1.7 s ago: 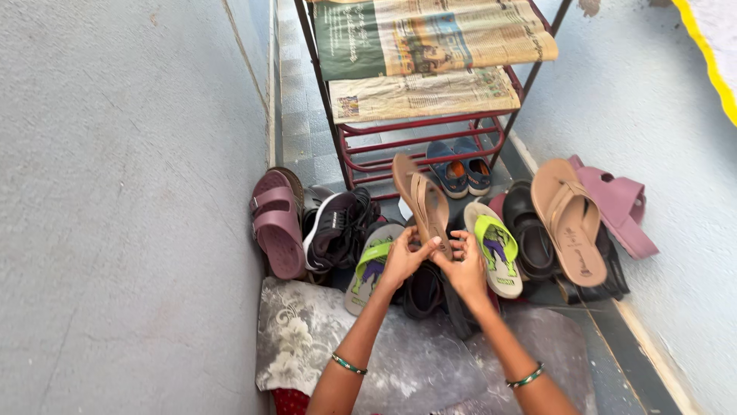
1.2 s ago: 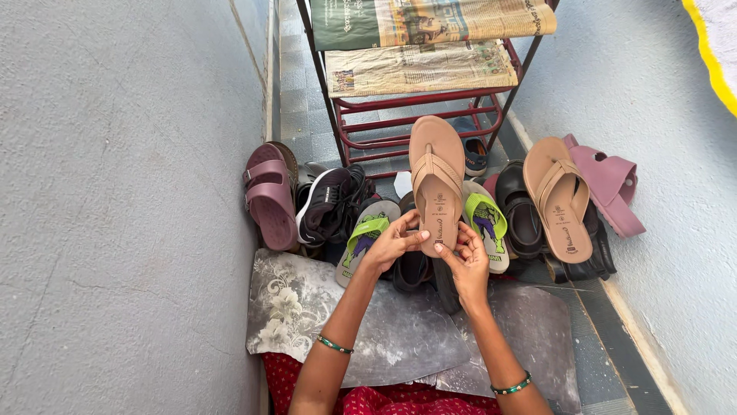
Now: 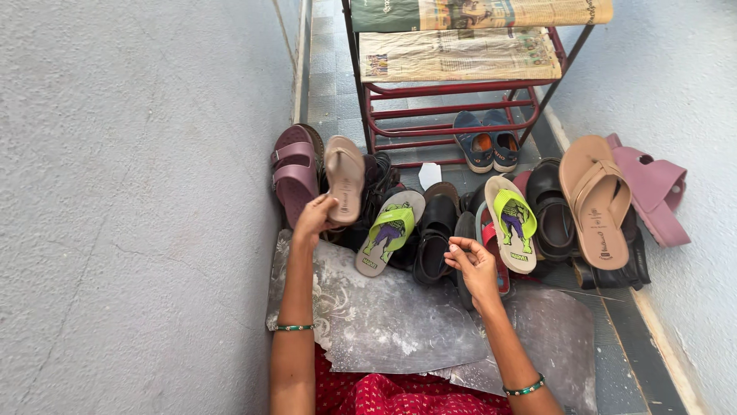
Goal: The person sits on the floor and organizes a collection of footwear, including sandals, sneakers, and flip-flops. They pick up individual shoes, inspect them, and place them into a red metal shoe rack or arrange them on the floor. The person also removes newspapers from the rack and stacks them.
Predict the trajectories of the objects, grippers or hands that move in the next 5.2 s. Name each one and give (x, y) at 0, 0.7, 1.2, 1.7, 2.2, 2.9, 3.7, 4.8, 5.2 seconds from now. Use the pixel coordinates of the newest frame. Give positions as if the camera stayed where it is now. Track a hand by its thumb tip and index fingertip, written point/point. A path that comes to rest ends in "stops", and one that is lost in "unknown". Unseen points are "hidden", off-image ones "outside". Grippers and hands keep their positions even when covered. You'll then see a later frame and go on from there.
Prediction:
tan flip-flop: (344, 180) (329, 185) stops
blue slip-on sneaker: (473, 141) (473, 141) (473, 141) (462, 133) (449, 156) (456, 178) (464, 179) (491, 171) (451, 196)
left hand: (335, 200)/(341, 198) (373, 179)/(361, 167) (410, 184)/(403, 163) (403, 190)/(397, 170) (412, 192)/(405, 171) (456, 237)/(445, 205) (451, 225)/(453, 201) (422, 190)/(441, 165) (417, 236)/(418, 206)
right hand: (453, 246)/(451, 240) (446, 207)/(443, 202) (441, 172)/(446, 164) (464, 164)/(469, 155) (448, 154)/(448, 152) (465, 236)/(455, 223) (482, 238)/(483, 227) (590, 164)/(572, 131) (514, 168)/(523, 138)

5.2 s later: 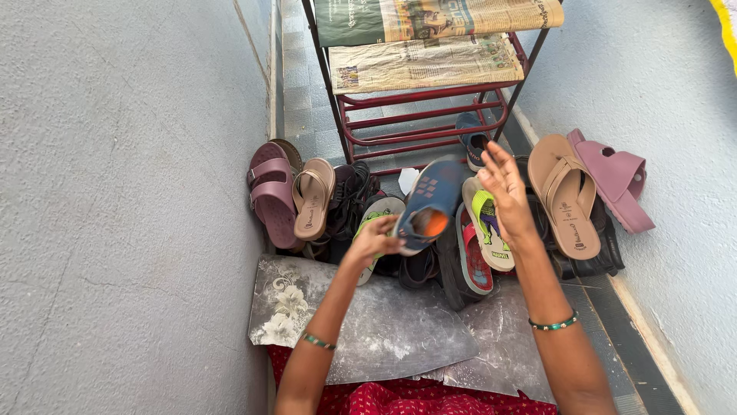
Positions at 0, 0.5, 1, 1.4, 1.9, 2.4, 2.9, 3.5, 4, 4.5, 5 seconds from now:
blue slip-on sneaker: (428, 205) (372, 239) (344, 250) stops
blue slip-on sneaker: (473, 138) (473, 138) (473, 138) (473, 138) (473, 138) (458, 133) (444, 163) (430, 180) (423, 167) (417, 168) (419, 193)
left hand: (400, 247)/(398, 217) (338, 265)/(338, 245) (386, 198)/(381, 178) (396, 190)/(399, 161) (389, 191)/(390, 163) (395, 200)/(403, 178) (406, 207)/(410, 182) (414, 162)/(424, 180) (420, 182)/(412, 170) (412, 176)/(406, 164) (411, 189)/(411, 183)
right hand: (483, 174)/(490, 145) (454, 196)/(454, 178) (426, 206)/(426, 197) (414, 177)/(419, 166) (436, 164)/(448, 151) (449, 159)/(460, 151) (443, 158)/(445, 155) (444, 176)/(442, 171) (429, 219)/(428, 215) (364, 326)/(370, 301) (363, 350)/(364, 349)

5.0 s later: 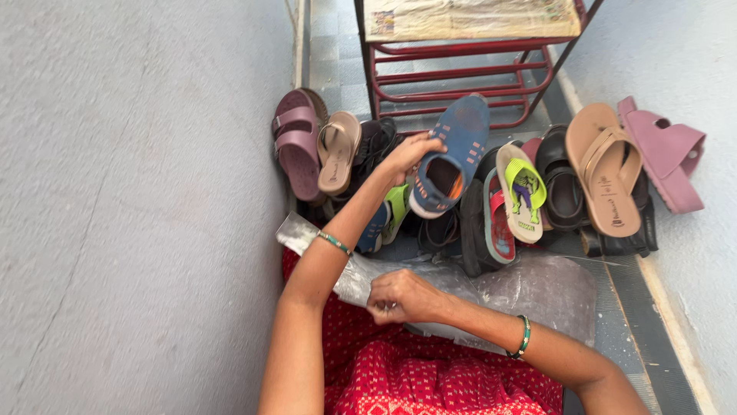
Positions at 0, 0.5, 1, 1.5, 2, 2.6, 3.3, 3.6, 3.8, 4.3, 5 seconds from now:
blue slip-on sneaker: (450, 154) (424, 191) (400, 218) (381, 244) (378, 248) (326, 281) (303, 286) stops
grey floral liner sheet: (380, 282) (382, 298) (382, 298) (388, 301) (368, 306) (391, 287) (390, 308) stops
left hand: (442, 149)/(442, 143) (413, 185)/(419, 176) (396, 212)/(395, 204) (339, 220)/(337, 220) (342, 195)/(340, 190) (337, 201)/(339, 194) (393, 169)/(386, 154) (442, 132)/(437, 109) (447, 99)/(442, 68) (413, 46)/(401, 1) outside
right hand: (375, 309)/(376, 308) (369, 316)/(369, 314) (412, 242)/(430, 218) (418, 253)/(410, 231) (425, 247)/(415, 224) (368, 285)/(357, 260) (378, 246)/(371, 231) (447, 164)/(445, 151) (483, 114)/(481, 102) outside outside

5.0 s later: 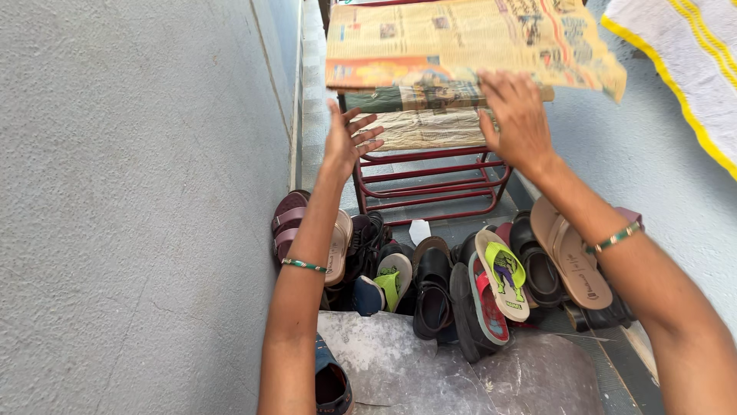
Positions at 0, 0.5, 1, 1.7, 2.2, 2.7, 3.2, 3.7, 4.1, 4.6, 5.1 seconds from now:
newspaper with orange advert: (470, 48) (466, 188) (452, 260) (436, 199) (395, 166) (423, 244) (441, 323) (463, 370) (464, 356) stops
newspaper with green advert: (443, 97) (443, 97) (443, 97) (443, 97) (443, 97) (443, 97) (443, 97) (443, 97) (443, 97) (443, 97) (426, 56)
left hand: (331, 102)/(358, 109) (338, 181)/(350, 179) (338, 247)/(342, 241) (326, 176)/(334, 172) (284, 154)/(298, 149) (303, 215)/(300, 222) (332, 273)/(324, 273) (353, 318)/(343, 315) (378, 220)/(358, 201) (398, 190)/(378, 164) (396, 194)/(380, 173)
right hand: (482, 114)/(482, 85) (484, 241)/(485, 217) (463, 343)/(460, 322) (449, 264)/(480, 231) (499, 160)/(525, 142) (522, 239)/(524, 236) (532, 336)/(536, 338) (565, 396)/(579, 400) (544, 244)/(566, 242) (454, 122)/(451, 108) (455, 92)/(446, 79)

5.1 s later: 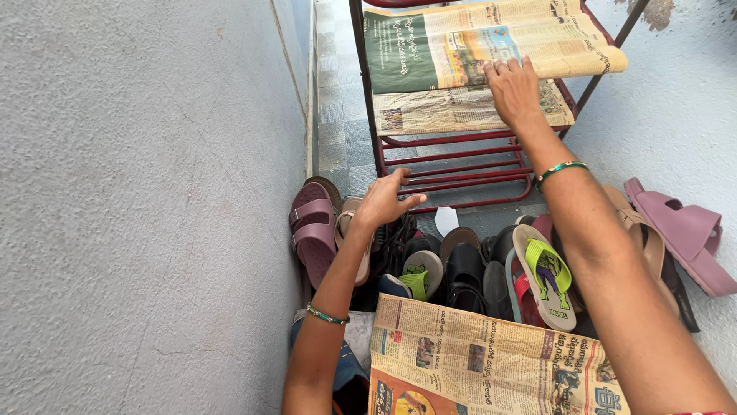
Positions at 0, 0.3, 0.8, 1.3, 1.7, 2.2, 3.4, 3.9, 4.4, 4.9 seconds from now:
newspaper with green advert: (486, 47) (490, 57) (512, 109) (497, 112) (505, 166) (518, 228) (495, 360) stops
left hand: (425, 200)/(406, 172) (418, 170)/(412, 161) (381, 143)/(392, 147) (388, 154)/(386, 145) (394, 193)/(387, 166) (384, 237)/(384, 205) (368, 353)/(363, 349) (386, 262)/(368, 236) (383, 164)/(372, 156) (371, 139)/(364, 135)
right hand: (498, 78)/(488, 62) (509, 84)/(493, 70) (513, 150)/(495, 132) (634, 115)/(642, 115) (612, 170)/(604, 163) (646, 236)/(645, 220) (628, 389)/(620, 379) (647, 313)/(662, 297) (572, 151)/(568, 147) (568, 120)/(579, 106)

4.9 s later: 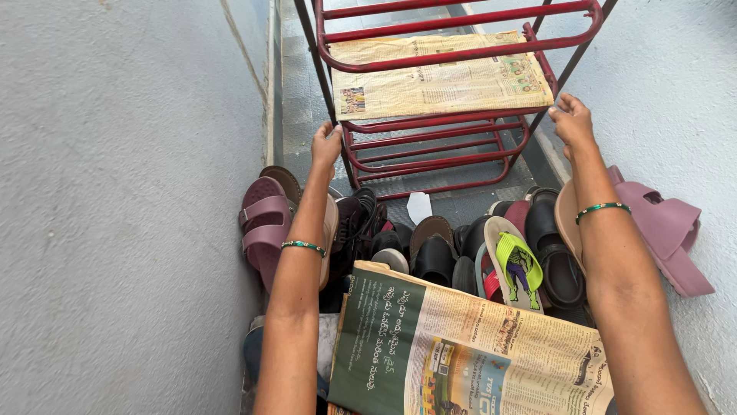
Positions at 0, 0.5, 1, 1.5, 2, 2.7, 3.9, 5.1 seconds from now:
yellowed newspaper with comic strip: (438, 78) (448, 73) (447, 98) (456, 135) (453, 148) (472, 302) outside outside
left hand: (339, 125)/(332, 119) (335, 110)/(340, 108) (327, 125)/(330, 130) (343, 164)/(341, 159) (345, 170)/(340, 159) (319, 243)/(320, 226) (328, 344)/(342, 305) (328, 382)/(322, 378)
right hand: (549, 106)/(561, 90) (557, 102)/(554, 99) (572, 108)/(571, 113) (583, 126)/(574, 134) (556, 160)/(555, 155) (588, 303)/(592, 290) (612, 375)/(611, 357) (601, 396)/(601, 378)

